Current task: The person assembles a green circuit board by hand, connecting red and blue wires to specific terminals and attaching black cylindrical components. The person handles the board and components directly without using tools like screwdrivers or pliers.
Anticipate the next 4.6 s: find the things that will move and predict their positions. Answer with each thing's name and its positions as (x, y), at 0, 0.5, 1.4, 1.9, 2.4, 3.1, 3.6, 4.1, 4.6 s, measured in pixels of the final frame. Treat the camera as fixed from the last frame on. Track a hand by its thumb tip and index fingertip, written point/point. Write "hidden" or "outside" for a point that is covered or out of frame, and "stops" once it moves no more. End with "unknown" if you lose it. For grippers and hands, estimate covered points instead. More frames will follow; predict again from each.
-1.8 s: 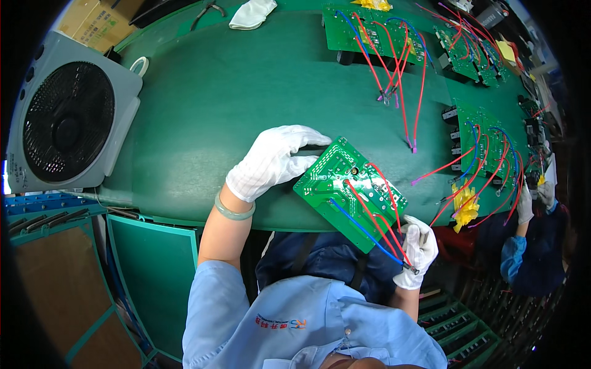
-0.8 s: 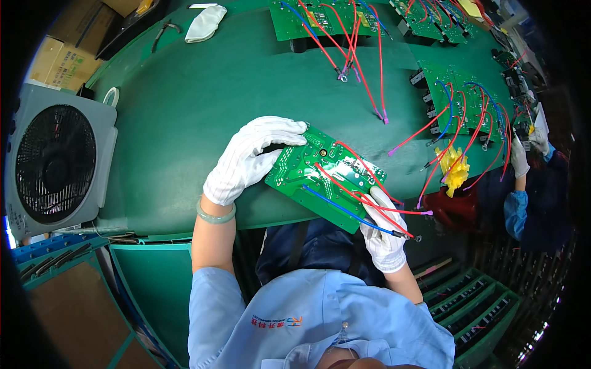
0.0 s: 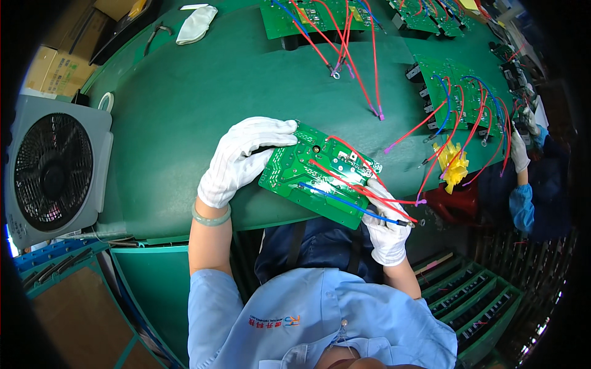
green circuit board with black capacitors and wires: (320, 173) (331, 165) (330, 165) (329, 172) stops
metal tweezers: hidden (399, 162) (404, 159) hidden hidden hidden hidden hidden (340, 150)
left hand: (279, 155)/(292, 139) (279, 155)/(275, 153) (285, 166)/(280, 166) (290, 175)/(285, 150) (312, 173)/(318, 134) (309, 173)/(318, 133) (315, 172)/(319, 133) stops
right hand: (363, 209)/(369, 191) (380, 167)/(375, 159) (387, 163)/(379, 151) (383, 183)/(379, 168) (378, 179)/(368, 146) (349, 158)/(341, 138) (349, 158)/(343, 137) (352, 157)/(343, 139) (354, 159)/(347, 133)

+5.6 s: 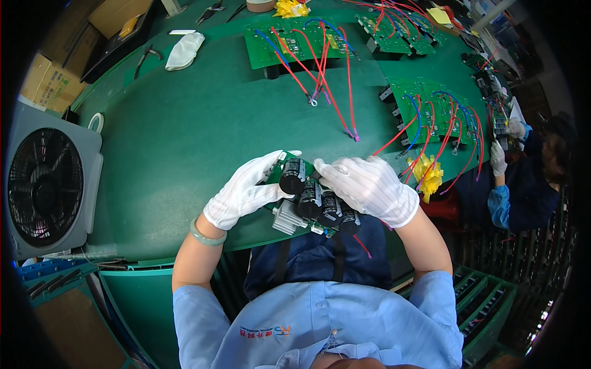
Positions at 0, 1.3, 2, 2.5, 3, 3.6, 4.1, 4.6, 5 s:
right hand: (331, 183)/(324, 162) (332, 186)/(322, 164) (337, 186)/(328, 162) (345, 193)/(326, 169) (341, 188)/(328, 168) (342, 187)/(326, 167) (340, 190)/(326, 167) (334, 189)/(323, 167) (334, 186)/(321, 167)

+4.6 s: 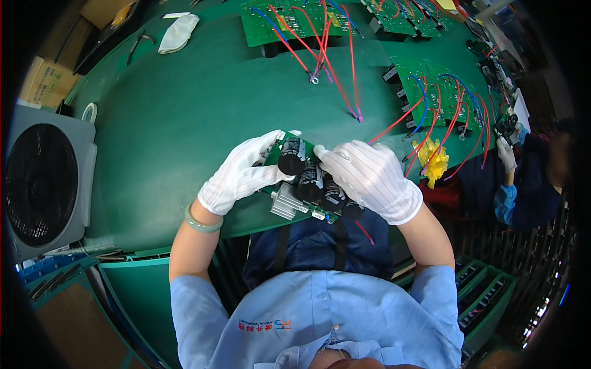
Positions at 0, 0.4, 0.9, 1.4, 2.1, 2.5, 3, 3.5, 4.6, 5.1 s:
metal tweezers: hidden hidden (422, 180) (447, 177) (409, 203) (382, 201) (367, 179) hidden (409, 182) (366, 208)
left hand: (294, 178)/(298, 138) (293, 178)/(298, 140) (291, 176)/(293, 140) (280, 173)/(275, 134) (283, 163)/(278, 143) (283, 165)/(277, 145) (272, 160)/(270, 139) (263, 148)/(278, 132) (283, 170)/(286, 134) (295, 173)/(295, 136)
right hand: (337, 171)/(325, 148) (336, 169)/(323, 148) (412, 174)/(420, 165) (443, 175)/(449, 170) (401, 206)/(409, 191) (372, 206)/(376, 185) (347, 193)/(363, 156) (350, 179)/(360, 148) (403, 179)/(393, 158) (357, 210)/(361, 185)

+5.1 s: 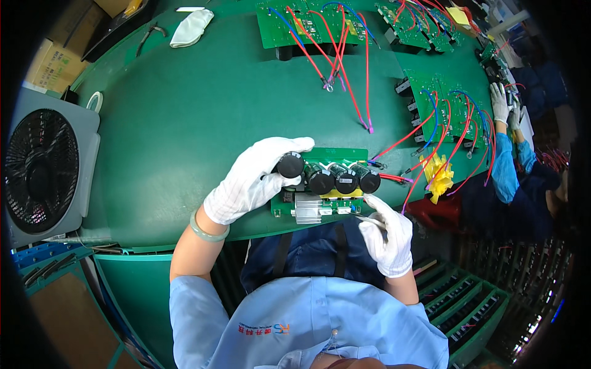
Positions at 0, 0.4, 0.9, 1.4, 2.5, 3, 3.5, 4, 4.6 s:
green circuit board with black capacitors and wires: (322, 184) (321, 184) (320, 183) (321, 184) (319, 181) (313, 177) stops
metal tweezers: (370, 220) (343, 206) (337, 202) (346, 201) (389, 202) (440, 207) (419, 201) (416, 207) (412, 214)
left hand: (302, 181)/(306, 143) (301, 185)/(304, 145) (296, 184)/(298, 146) (296, 182)/(299, 149) (291, 177)/(289, 144) (293, 173)/(284, 138) (291, 176)/(282, 139) (293, 177)/(283, 132) (284, 167)/(282, 151)
right hand: (361, 222)/(367, 197) (364, 216)/(357, 196) (361, 219)/(350, 199) (350, 214)/(338, 195) (392, 215)/(408, 199) (434, 210)/(446, 205) (413, 205)/(422, 198) (409, 210)/(420, 202) (408, 217)/(416, 211)

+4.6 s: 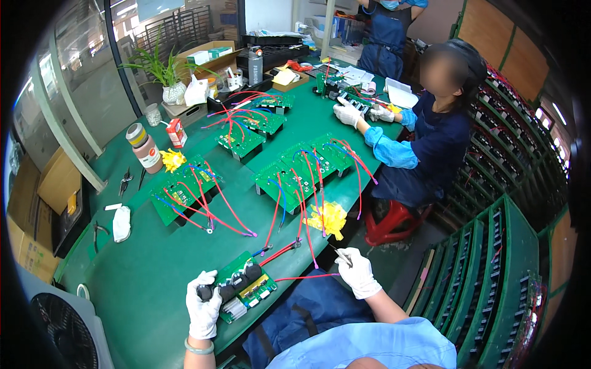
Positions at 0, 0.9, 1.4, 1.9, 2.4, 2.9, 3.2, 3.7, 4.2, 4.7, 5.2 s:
green circuit board with black capacitors and wires: (237, 287) (236, 308) (233, 311) (232, 309) (234, 308) (233, 305) (234, 310) (231, 307) (231, 308) (234, 305) (214, 273)
metal tweezers: (342, 256) (319, 268) (257, 294) (260, 293) (256, 287) (254, 285) (257, 292) (252, 290) (251, 282) (250, 273) (249, 264)
left hand: (219, 291)/(210, 282) (213, 321)/(224, 316) (221, 338)/(222, 317) (226, 321)/(222, 317) (227, 327)/(224, 313) (229, 326)/(216, 313) (226, 326)/(224, 323) (227, 324)/(217, 314) (223, 326)/(214, 314) (228, 324)/(222, 307) (192, 284)/(191, 260)
right hand: (341, 260)/(342, 251) (308, 271)/(308, 256) (258, 306)/(248, 291) (251, 297)/(253, 276) (248, 299)/(249, 278) (246, 300)/(247, 279) (250, 306)/(248, 282) (247, 305)/(248, 283) (257, 314)/(254, 288) (260, 308)/(259, 284) (239, 276)/(240, 260)

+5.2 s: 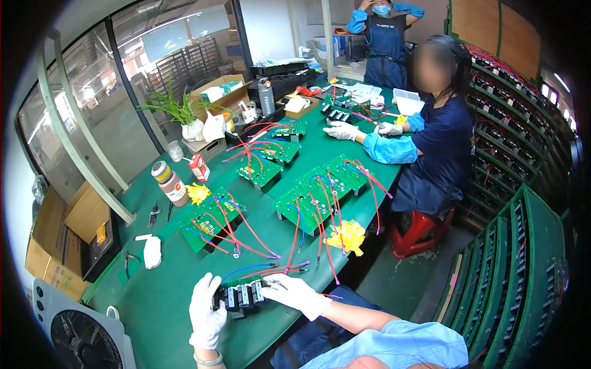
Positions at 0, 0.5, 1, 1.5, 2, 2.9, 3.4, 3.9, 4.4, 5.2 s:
metal tweezers: (273, 285) (279, 288) (280, 286) (277, 286) (277, 286) (280, 287) (288, 283) (280, 290) (270, 291) (270, 288)
left hand: (219, 304)/(218, 283) (221, 302)/(215, 289) (222, 298)/(214, 289) (219, 300)/(209, 288) (216, 304)/(208, 286) (233, 308)/(220, 287) (252, 315)/(233, 289) (250, 311)/(228, 287) stops
right hand: (264, 296)/(264, 282) (271, 296)/(271, 285) (275, 293)/(270, 284) (275, 293)/(268, 284) (275, 293)/(267, 285) (275, 294)/(268, 285) (292, 295)/(283, 278) (287, 290)/(272, 281) (283, 290)/(265, 285) (281, 286)/(269, 284)

